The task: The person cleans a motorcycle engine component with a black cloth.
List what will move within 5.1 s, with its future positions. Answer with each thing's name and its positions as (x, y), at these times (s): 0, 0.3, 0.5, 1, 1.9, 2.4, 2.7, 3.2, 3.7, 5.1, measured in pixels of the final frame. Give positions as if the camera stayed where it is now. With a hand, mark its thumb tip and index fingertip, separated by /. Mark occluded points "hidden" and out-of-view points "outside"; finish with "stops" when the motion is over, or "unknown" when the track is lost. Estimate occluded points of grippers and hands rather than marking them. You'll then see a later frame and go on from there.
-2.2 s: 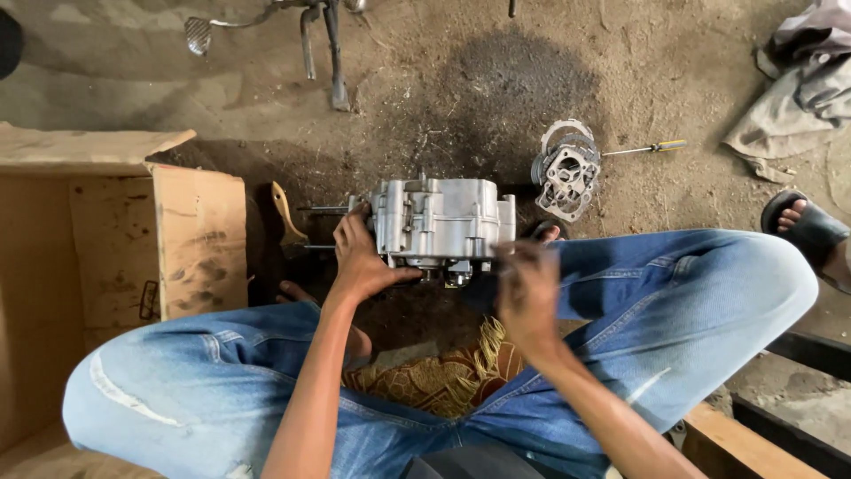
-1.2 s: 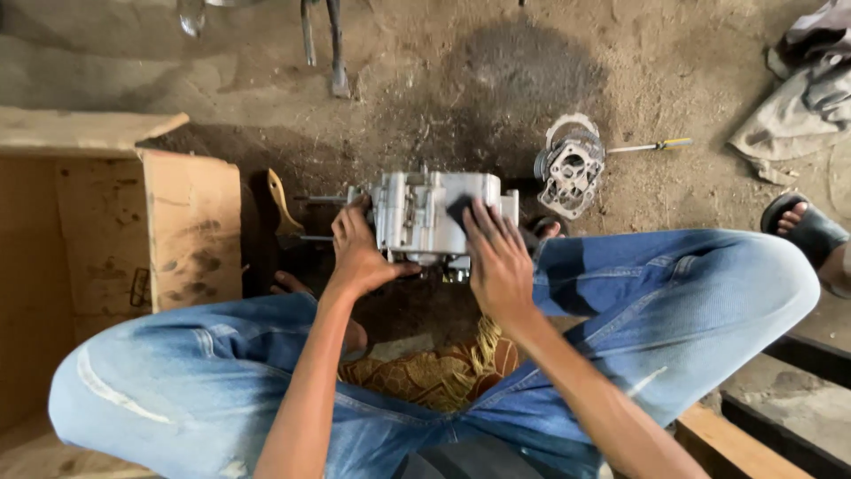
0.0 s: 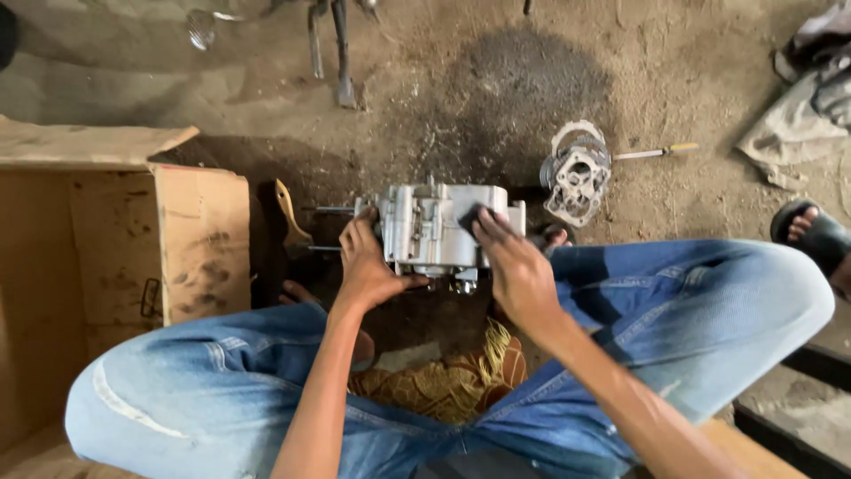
black cloth: (475, 221) (477, 191) (469, 229) (475, 231) (482, 216) (533, 189) (492, 216) (493, 199) (498, 201) (500, 230)
right hand: (491, 252)/(477, 225) (489, 218)/(476, 184) (485, 262)/(470, 233) (480, 267)/(456, 234) (469, 247)/(455, 218) (546, 181)/(532, 188) (499, 249)/(494, 218) (496, 224)/(495, 193) (501, 204)/(499, 183) (503, 256)/(500, 222)

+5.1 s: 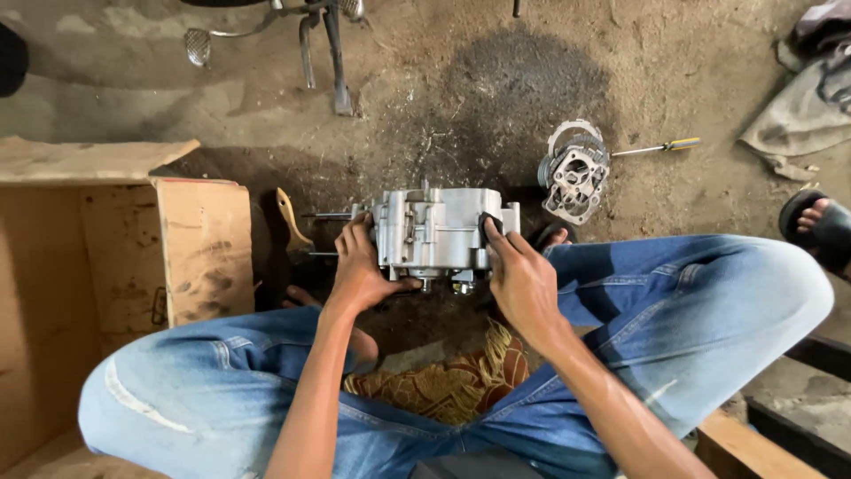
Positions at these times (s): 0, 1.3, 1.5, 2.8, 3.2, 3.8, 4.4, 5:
black cloth: (489, 226) (484, 201) (490, 228) (491, 246) (494, 246) (496, 247) (508, 233) (500, 222)
right hand: (493, 252)/(489, 218) (492, 218)/(487, 192) (501, 243)/(499, 216) (483, 190)/(495, 187) (486, 208)/(500, 206) (483, 208)/(500, 202) (498, 209)/(502, 197) (485, 211)/(503, 210)

